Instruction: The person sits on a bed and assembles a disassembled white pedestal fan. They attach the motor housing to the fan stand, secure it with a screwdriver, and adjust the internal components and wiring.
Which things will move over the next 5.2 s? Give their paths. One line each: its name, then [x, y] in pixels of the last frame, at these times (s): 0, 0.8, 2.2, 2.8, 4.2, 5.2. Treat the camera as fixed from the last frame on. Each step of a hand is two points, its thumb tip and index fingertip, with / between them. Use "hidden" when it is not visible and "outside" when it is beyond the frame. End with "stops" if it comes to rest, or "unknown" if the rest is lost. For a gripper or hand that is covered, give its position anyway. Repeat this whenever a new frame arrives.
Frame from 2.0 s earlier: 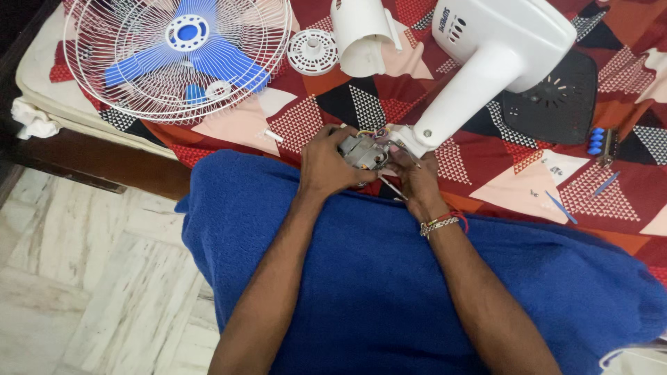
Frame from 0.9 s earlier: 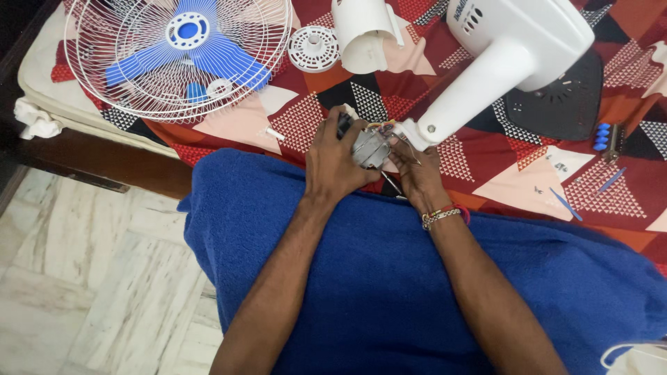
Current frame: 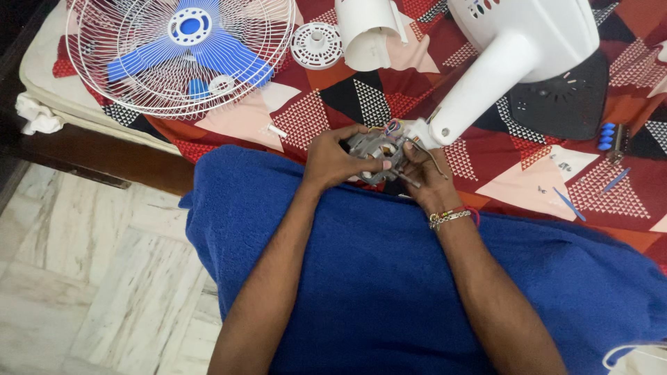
grey metal fan motor: [375, 154] [382, 164] [375, 149] [377, 154] [366, 147] [363, 144]
white fan stand with base: [508, 57] [500, 54] [494, 46] [491, 47] [491, 43] [480, 37]
left hand: [386, 167]/[372, 136] [372, 140]/[386, 164] [375, 139]/[382, 144] [370, 145]/[377, 148] [358, 141]/[366, 138] [355, 139]/[362, 139]
right hand: [406, 144]/[405, 131] [410, 139]/[419, 119] [403, 125]/[397, 115] [391, 127]/[388, 123] [415, 127]/[395, 92] [379, 119]/[370, 107]

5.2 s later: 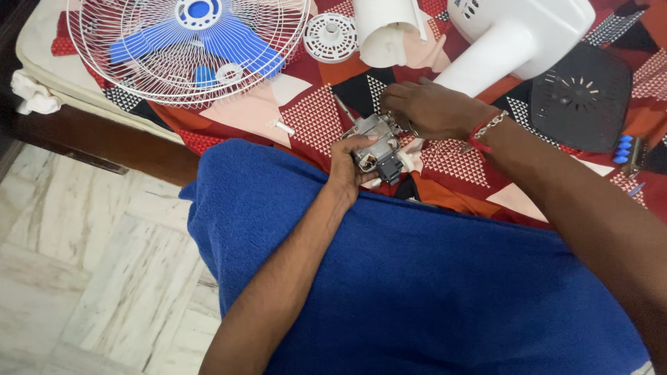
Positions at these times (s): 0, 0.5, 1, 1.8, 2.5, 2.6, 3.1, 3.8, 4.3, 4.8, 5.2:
grey metal fan motor: [375, 146] [370, 145] [366, 145] [368, 145] [366, 137] [364, 139] [365, 140] [370, 143] [366, 137] [365, 137] [371, 141]
white fan stand with base: [504, 46] [506, 52] [541, 100] [547, 114] [545, 118] [544, 123] [545, 121] [553, 116] [545, 123] [546, 122] [551, 109]
left hand: [368, 140]/[374, 141] [360, 136]/[371, 135] [358, 129]/[371, 128] [362, 131]/[374, 133] [359, 122]/[374, 125] [356, 120]/[374, 121] [362, 122]/[376, 126] [370, 145]/[376, 130] [358, 118]/[376, 120] [357, 118]/[376, 122] [365, 129]/[377, 130]
right hand: [394, 121]/[386, 109] [399, 128]/[391, 112] [396, 129]/[392, 113] [399, 131]/[397, 120] [397, 137]/[393, 117] [396, 141]/[395, 119] [396, 137]/[392, 119] [407, 134]/[399, 115] [397, 139]/[402, 109] [401, 137]/[400, 117] [401, 125]/[398, 115]

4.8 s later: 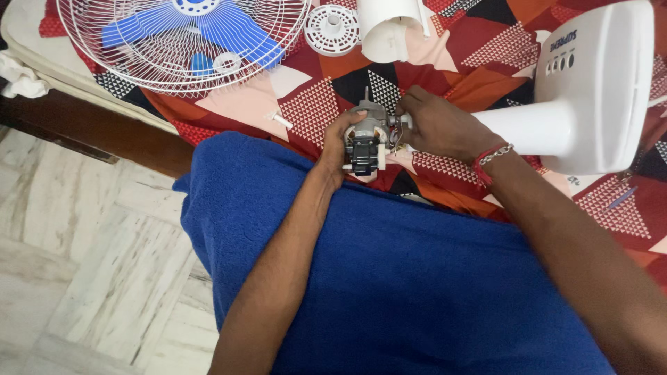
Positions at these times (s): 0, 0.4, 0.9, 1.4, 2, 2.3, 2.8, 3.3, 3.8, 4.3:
white fan stand with base: [550, 126] [555, 113] [563, 95] [560, 117] [557, 143] [556, 144] [555, 113] [559, 97] [557, 122] [556, 136]
left hand: [359, 115]/[378, 120] [367, 127]/[377, 128] [373, 152]/[370, 122] [370, 143]/[378, 126] [365, 117]/[383, 123] [365, 116]/[386, 123] [371, 129]/[379, 128] [378, 155]/[373, 124] [366, 120]/[377, 125] [362, 109]/[386, 118]
right hand: [403, 136]/[403, 115] [403, 124]/[400, 113] [416, 125]/[409, 115] [426, 156]/[410, 108] [400, 144]/[413, 115] [406, 139]/[412, 117] [412, 130]/[409, 111] [414, 126]/[408, 115] [411, 148]/[407, 102] [409, 136]/[410, 115]

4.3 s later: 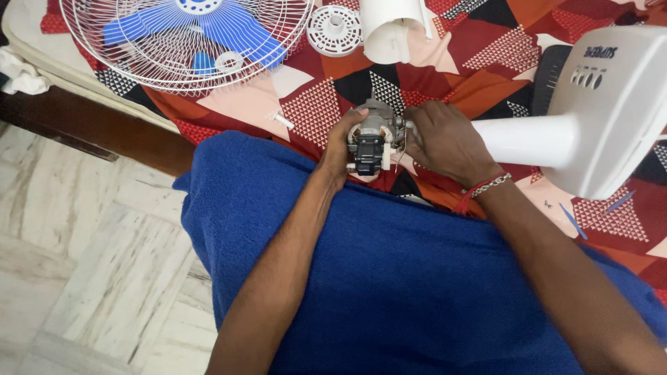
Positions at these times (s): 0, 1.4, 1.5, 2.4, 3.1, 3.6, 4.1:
white fan stand with base: [555, 139] [552, 128] [551, 124] [558, 108] [551, 112] [551, 118] [554, 118]
left hand: [361, 110]/[385, 119] [362, 114]/[379, 118] [364, 117]/[379, 119] [370, 138]/[380, 137] [365, 129]/[374, 128] [360, 120]/[374, 125] [364, 113]/[381, 122]
right hand: [408, 137]/[410, 116] [406, 131]/[401, 108] [405, 130]/[402, 112] [419, 125]/[405, 103] [504, 125]/[505, 137] [502, 148]/[490, 147] [501, 150]/[489, 149]

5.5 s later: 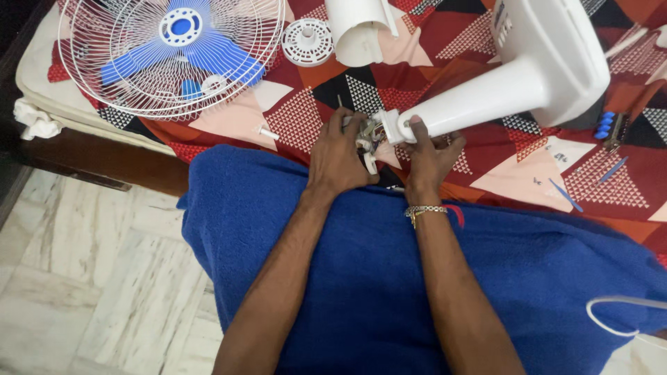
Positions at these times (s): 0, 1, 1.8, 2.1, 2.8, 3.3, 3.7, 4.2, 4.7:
left hand: [373, 174]/[364, 117] [373, 160]/[368, 106] [382, 170]/[351, 108] [383, 166]/[379, 133] [377, 165]/[374, 140] [376, 163]/[375, 138] [380, 162]/[374, 137] [382, 160]/[371, 131] [383, 141]/[338, 103]
right hand: [415, 119]/[443, 122] [412, 132]/[417, 128] [386, 143]/[384, 142] [389, 137]/[383, 142] [391, 147]/[383, 143] [384, 141]/[381, 145] [385, 135]/[381, 144] [381, 133]/[381, 138] [382, 138]/[378, 151]

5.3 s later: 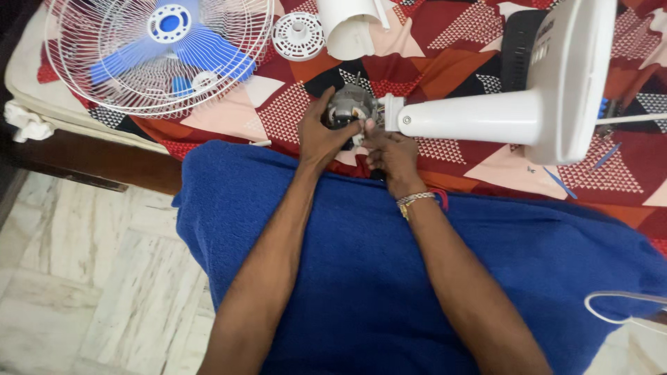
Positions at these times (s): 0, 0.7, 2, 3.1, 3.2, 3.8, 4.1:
white fan stand with base: [519, 115] [523, 117] [515, 119] [500, 27] [498, 25] [496, 19] [503, 31]
left hand: [362, 125]/[332, 86] [358, 142]/[358, 104] [360, 140]/[345, 113] [345, 131]/[323, 103] [344, 131]/[324, 102] [346, 117]/[332, 106] [357, 124]/[337, 112]
right hand: [370, 129]/[368, 136] [368, 118]/[369, 133] [437, 123]/[463, 140] [444, 84]/[492, 64] [441, 84]/[491, 63] [418, 94]/[485, 61] [418, 80]/[451, 62]

